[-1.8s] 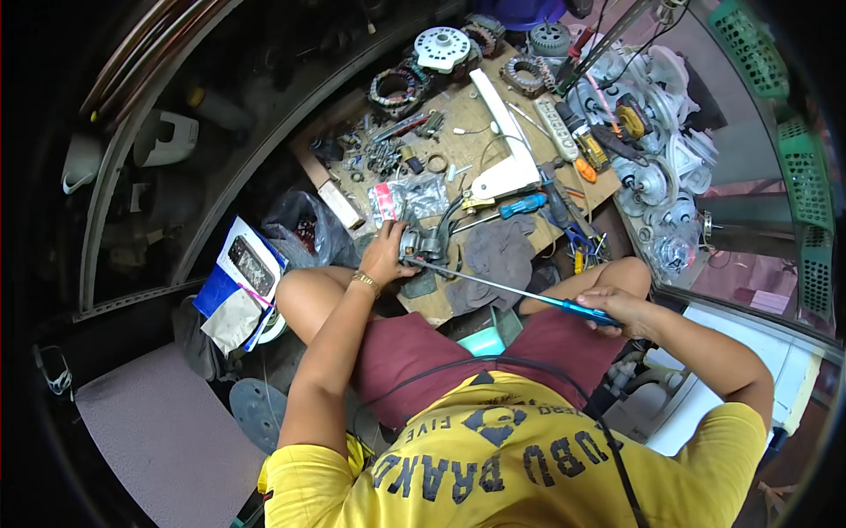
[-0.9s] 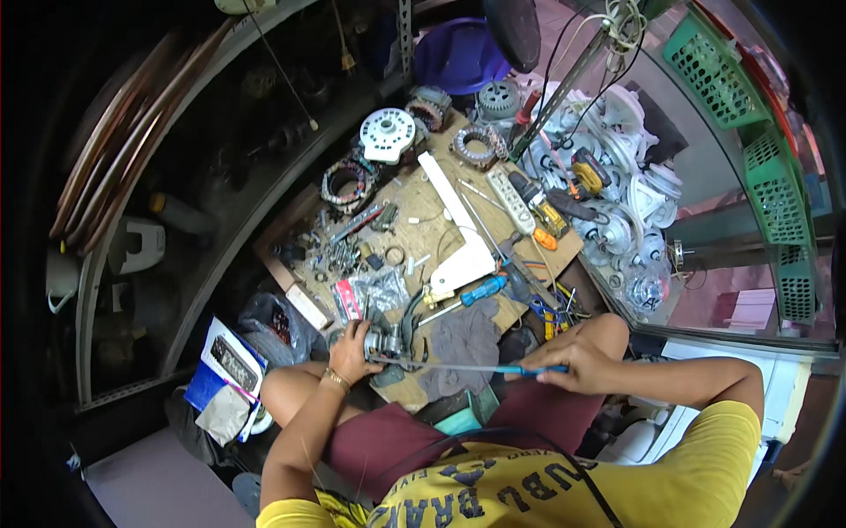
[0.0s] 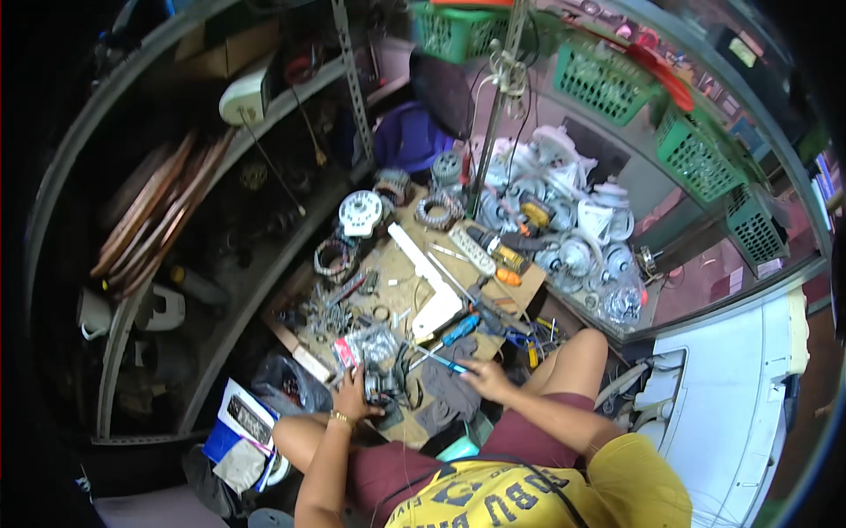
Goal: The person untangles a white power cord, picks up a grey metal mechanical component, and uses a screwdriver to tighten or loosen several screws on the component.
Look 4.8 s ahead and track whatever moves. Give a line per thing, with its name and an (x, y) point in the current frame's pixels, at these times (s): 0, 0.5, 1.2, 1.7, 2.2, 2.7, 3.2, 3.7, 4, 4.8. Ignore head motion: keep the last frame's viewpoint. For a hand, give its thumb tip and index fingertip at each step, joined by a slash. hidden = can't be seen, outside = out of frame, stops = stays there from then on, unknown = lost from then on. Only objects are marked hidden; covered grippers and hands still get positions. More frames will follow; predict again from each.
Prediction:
long blue-handled screwdriver: (444, 362) (427, 361) stops
white power cord: (508, 75) (508, 75) (508, 75) (508, 75) (493, 77) (462, 48) (381, 71) (370, 224) (361, 302) (392, 355)
red-handled soldering iron: (467, 165) (467, 165) (467, 165) (463, 164) (460, 162) (455, 160) (345, 200) (412, 328) (412, 384) hidden
thin black cable: (525, 112) (504, 91) (429, 29) (583, 70) (632, 44) (567, 28) (563, 126) (557, 145) stops
left hand: (382, 412)/(361, 365) (385, 358)/(389, 338) (340, 233)/(382, 234) (479, 181)/(486, 165) (489, 80)/(473, 75) (435, 33)/(429, 38) (342, 56)/(347, 57) (325, 208)/(339, 205) (338, 278)/(349, 274) (348, 337)/(359, 323)
right hand: (465, 377)/(461, 362) (531, 89)/(533, 83) (433, 27)/(434, 33) (578, 68)/(574, 74) (638, 52)/(624, 57) (565, 29)/(555, 34) (539, 78)/(544, 76) (415, 250)/(403, 232) (440, 297)/(420, 283) (421, 368)/(424, 361)

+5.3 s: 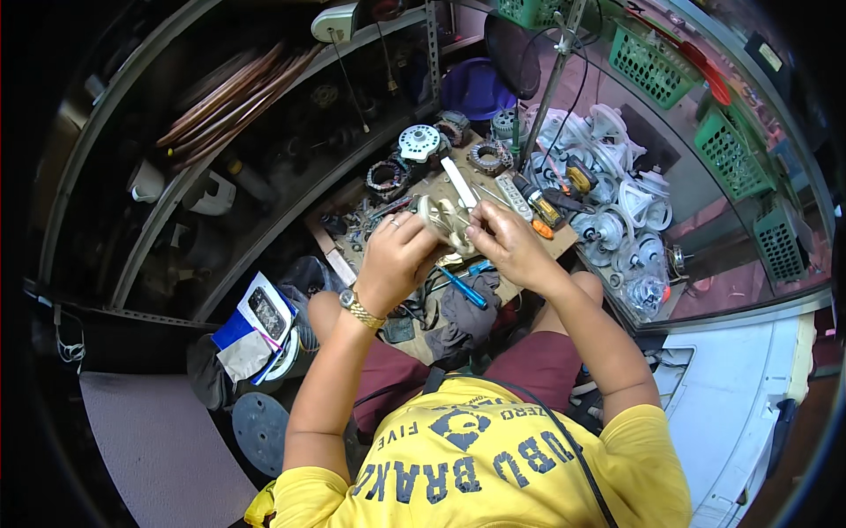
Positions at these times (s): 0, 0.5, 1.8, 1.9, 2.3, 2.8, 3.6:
white power cord: (446, 226) (462, 245) (457, 241) (461, 230) (453, 228) (441, 235) (469, 221)
left hand: (444, 255)/(443, 237) (435, 258)/(436, 262) (449, 260)/(455, 254) (448, 260)/(453, 252) (406, 247)/(430, 234) (423, 245)/(423, 238) (389, 237)/(400, 239)
right hand: (469, 231)/(473, 228) (484, 248)/(491, 240) (466, 248)/(465, 229) (486, 232)/(482, 230) (473, 246)/(464, 233) (455, 249)/(455, 234) (493, 228)/(493, 221)

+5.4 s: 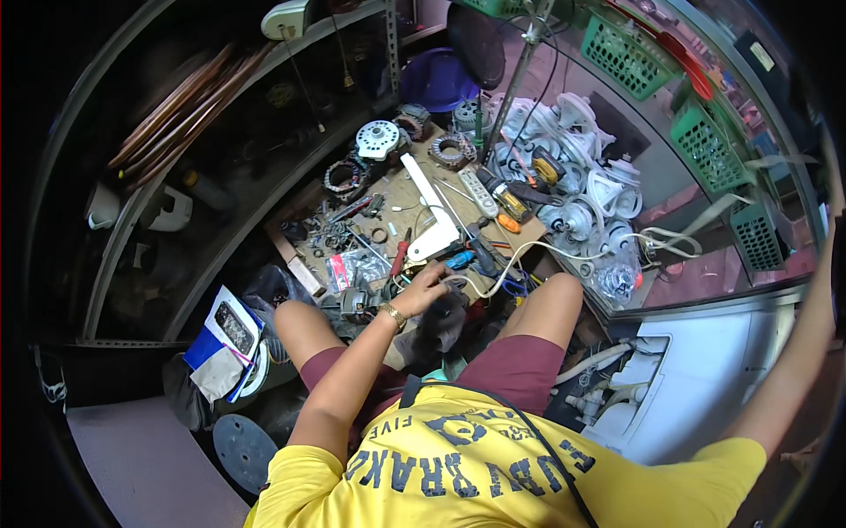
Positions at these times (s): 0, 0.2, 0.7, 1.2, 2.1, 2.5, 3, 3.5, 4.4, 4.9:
white power cord: (555, 249) (475, 272) (476, 235) (464, 210) (463, 175) (431, 187) stops
red-handled soldering iron: (399, 257) (381, 252) (385, 240) (361, 207) (429, 131) (420, 131) (418, 132) (425, 141) (426, 143) (425, 134)
left hand: (440, 286)/(442, 278) (388, 267)/(369, 259) (399, 271)/(385, 272) (382, 247)/(373, 245) (440, 199)/(421, 178) (341, 271)/(331, 260) (325, 284)/(315, 273) (325, 286)/(317, 277) (330, 293)/(324, 284) (333, 298)/(328, 289)
right hand: (753, 89)/(750, 81) (546, 149)/(549, 141) (479, 172)/(480, 174) (472, 176)/(474, 178) (449, 145)/(453, 138) (432, 134)/(441, 128) (426, 137)/(438, 128) (432, 149)/(442, 139) (435, 146)/(440, 143) (433, 133)/(431, 124)

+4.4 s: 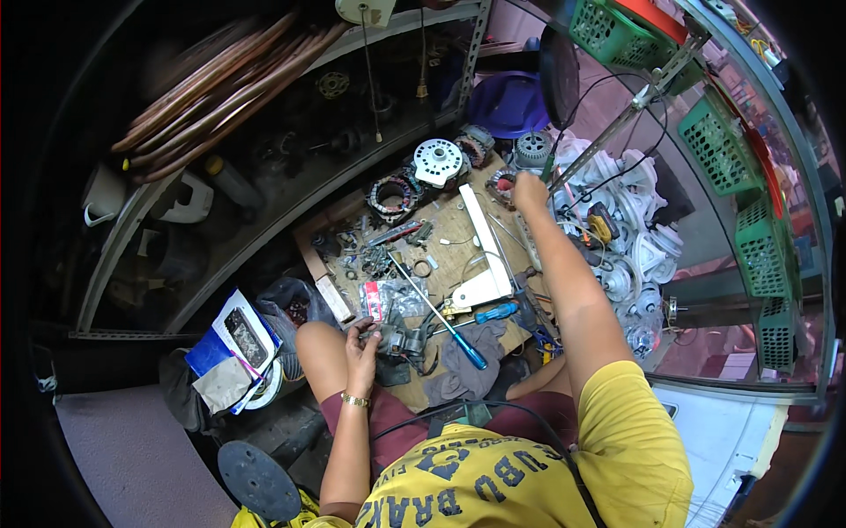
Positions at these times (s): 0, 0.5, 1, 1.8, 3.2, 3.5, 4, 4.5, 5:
long blue-handled screwdriver: (449, 329) (449, 329) (449, 329) (447, 324) (472, 342) (437, 326) stops
grey metal motor: (400, 342) (400, 342) (400, 342) (394, 354) stops
left hand: (379, 334)/(372, 320) (380, 337)/(374, 325) (379, 333)/(371, 320) (406, 341)/(374, 317) (398, 352)/(362, 334) (393, 355)/(365, 340) (399, 357)/(373, 341) stops
right hand: (512, 188)/(517, 185) (513, 173)/(513, 162) (515, 173)/(522, 139) (456, 350)/(461, 334) (496, 358)/(499, 343) (457, 323)/(460, 313) (417, 254)/(419, 230) (409, 242)/(413, 233) (385, 276)/(376, 262)

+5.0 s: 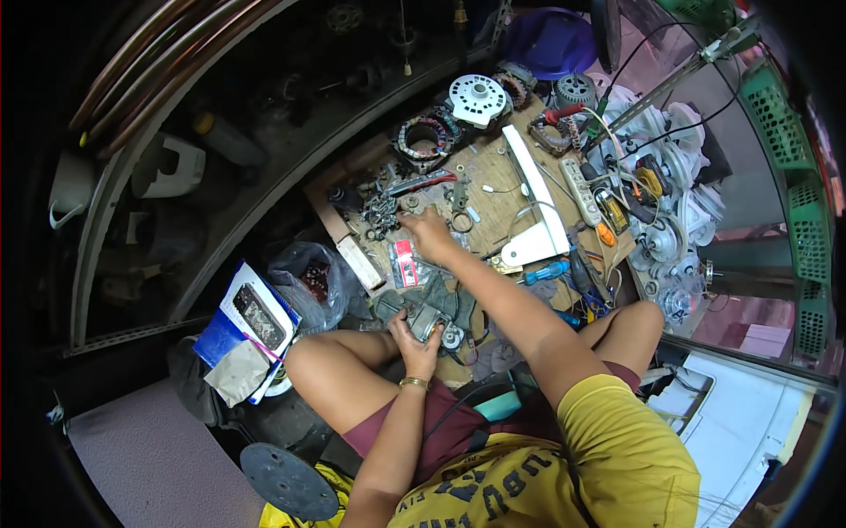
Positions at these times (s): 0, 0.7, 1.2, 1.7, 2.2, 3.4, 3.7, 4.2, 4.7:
long blue-handled screwdriver: (487, 290) (487, 290) (487, 290) (487, 290) (487, 290) (487, 290) (487, 290) (487, 290) (538, 307)
long thin metal screw: hidden hidden (480, 191) (473, 240) (496, 250) (448, 318) (445, 319) hidden hidden
left hand: (438, 328)/(408, 311) (438, 328)/(408, 311) (435, 328)/(406, 312) (438, 327)/(407, 310) (442, 315)/(407, 304) (435, 327)/(397, 303) (441, 329)/(411, 303) (434, 323)/(398, 305) (452, 323)/(386, 303)
right hand: (417, 232)/(405, 216) (452, 202)/(469, 181) (481, 180)/(480, 179) (477, 242)/(480, 238) (497, 262)/(499, 261) (453, 321)/(457, 316) (448, 319)/(453, 315) (453, 306)/(459, 290) (552, 317)/(555, 300)

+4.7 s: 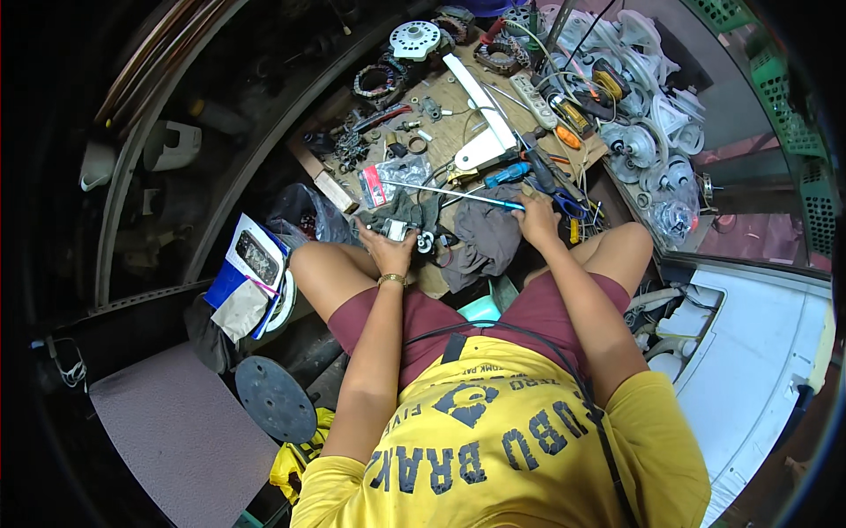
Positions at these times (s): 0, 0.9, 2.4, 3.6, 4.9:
long blue-handled screwdriver: (494, 202) (527, 269) (523, 247) (533, 230) (544, 234)
left hand: (418, 231)/(354, 217) (410, 228)/(350, 217) (492, 246)/(488, 215) (559, 244)/(549, 228) (567, 233)/(557, 226)
right hand: (520, 217)/(520, 201) (568, 293)/(566, 278) (563, 266)/(572, 255) (596, 237)/(602, 220) (598, 232)/(600, 216)

